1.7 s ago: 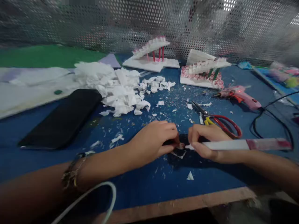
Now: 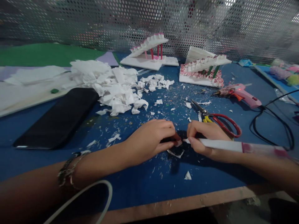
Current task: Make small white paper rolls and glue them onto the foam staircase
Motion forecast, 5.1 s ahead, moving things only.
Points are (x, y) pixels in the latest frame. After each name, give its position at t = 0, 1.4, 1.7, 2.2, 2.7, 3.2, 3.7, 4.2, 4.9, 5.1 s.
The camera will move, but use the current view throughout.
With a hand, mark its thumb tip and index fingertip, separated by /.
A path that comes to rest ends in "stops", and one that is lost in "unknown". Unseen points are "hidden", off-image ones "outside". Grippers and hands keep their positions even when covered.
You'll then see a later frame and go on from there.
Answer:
white marker with pink cap: (229, 146) (229, 146) (230, 145) (231, 147) (234, 143) (232, 145) (232, 145) (230, 147) (232, 141) (240, 144)
small white paper roll: (179, 143) (182, 144) (181, 143) (181, 144) (182, 143) (182, 143) (182, 143) (182, 144) (184, 146) (186, 146)
left hand: (176, 143)/(177, 143) (178, 146)/(179, 143) (180, 145)/(179, 144) (179, 145)/(179, 144) (179, 145)/(179, 144) (180, 144)/(179, 143) (181, 145)/(179, 145) (176, 143)/(180, 144) (181, 147)/(183, 144) (183, 146)/(182, 144)

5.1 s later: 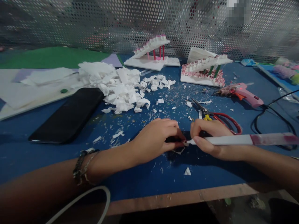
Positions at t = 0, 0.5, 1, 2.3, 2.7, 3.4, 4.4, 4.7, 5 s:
white marker with pink cap: (238, 140) (233, 139) (232, 136) (236, 142) (240, 155) (236, 150) (235, 149) (237, 150) (253, 152)
right hand: (192, 139)/(198, 142) (192, 140)/(199, 143) (193, 136)/(199, 139) (194, 139)/(200, 142) (196, 141)/(202, 147) (196, 140)/(201, 144) (195, 141)/(200, 146) (196, 143)/(203, 148) (200, 144)/(208, 148)

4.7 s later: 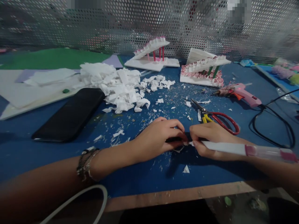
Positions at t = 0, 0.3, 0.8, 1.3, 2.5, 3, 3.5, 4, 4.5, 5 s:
white marker with pink cap: (234, 148) (249, 149) (234, 144) (233, 138) (234, 139) (233, 139) (242, 139) (236, 143) (237, 145) (234, 136)
left hand: (182, 143)/(186, 143) (184, 145)/(181, 142) (183, 145)/(182, 140) (183, 143)/(182, 142) (182, 144)/(182, 144) (182, 143)/(181, 144) (182, 143)/(182, 143) (183, 143)/(182, 143) (185, 142)/(182, 144) (182, 141)/(180, 144)
right hand: (194, 141)/(201, 146) (198, 142)/(205, 146) (192, 142)/(199, 144) (192, 139)/(198, 141) (194, 140)/(201, 142) (193, 139)/(200, 141) (194, 138)/(200, 140) (194, 140)/(200, 143) (196, 140)/(201, 144) (194, 138)/(199, 140)

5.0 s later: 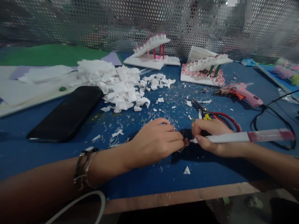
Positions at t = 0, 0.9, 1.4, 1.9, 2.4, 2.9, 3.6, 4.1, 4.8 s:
white marker with pink cap: (236, 138) (245, 136) (235, 135) (236, 136) (239, 142) (240, 148) (242, 151) (237, 149) (239, 144)
small white paper roll: (186, 142) (187, 145) (189, 144) (185, 148) (185, 146) stops
left hand: (182, 141)/(180, 145) (183, 146)/(185, 146) (184, 147)/(185, 144) (184, 149)/(182, 145) (184, 148)/(181, 146) (184, 149)/(181, 146) (185, 148)/(181, 147) (184, 147)/(184, 146) (184, 145)/(182, 150)
right hand: (195, 138)/(201, 141) (197, 139)/(204, 142) (194, 139)/(201, 141) (195, 142)/(201, 145) (195, 143)/(201, 146) (197, 143)/(203, 149) (198, 143)/(205, 151) (196, 142)/(203, 149) (196, 143)/(201, 146)

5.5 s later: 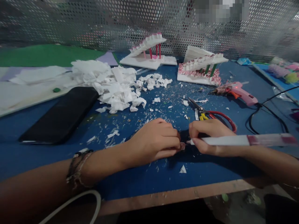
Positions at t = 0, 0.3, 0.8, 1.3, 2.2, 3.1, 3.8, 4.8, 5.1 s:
white marker with pink cap: (235, 141) (238, 125) (187, 121) (184, 123) stops
small white paper roll: (182, 146) (182, 152) (179, 150) (176, 136) (177, 97) (163, 55) (171, 66) stops
pink hot glue gun: (235, 90) (235, 90) (235, 90) (235, 90) (254, 63) (215, 51) (201, 55) (197, 54) (200, 53)
left hand: (181, 150)/(177, 152) (182, 161)/(181, 150) (182, 158)/(180, 151) (175, 138)/(182, 139) (180, 98)/(181, 99) (164, 56)/(164, 54) (173, 67)/(173, 67) stops
right hand: (193, 140)/(199, 143) (194, 119)/(199, 120) (196, 112)/(181, 105) (246, 77)/(247, 83) (261, 76)/(264, 64) (214, 66)/(224, 51) (202, 68)/(208, 56) (200, 67)/(203, 59) (203, 66)/(206, 57)

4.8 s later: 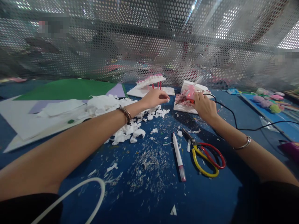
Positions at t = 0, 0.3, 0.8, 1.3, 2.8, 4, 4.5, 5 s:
small white paper roll: (168, 100) (169, 101) (170, 101) (169, 101) (161, 111) (165, 111) (162, 114) (162, 115)
pink hot glue gun: (189, 94) (191, 94) (190, 94) (190, 93) hidden (240, 127) stops
foam staircase with green pillars and paper rolls: (187, 105) (187, 105) (187, 105) (187, 105) (185, 107) (186, 117) stops
left hand: (168, 101)/(169, 101) (169, 102)/(169, 101) (171, 103)/(171, 102) (170, 103)/(170, 101) (161, 111)/(162, 111) (164, 114)/(166, 111) (161, 116)/(164, 116) (161, 115)/(163, 117)
right hand: (193, 102)/(196, 95) (195, 101)/(198, 94) (197, 100)/(196, 93) (199, 99)/(197, 93) (191, 101)/(190, 95) (173, 122)/(174, 120) (169, 123)/(169, 125) (168, 124)/(169, 125)

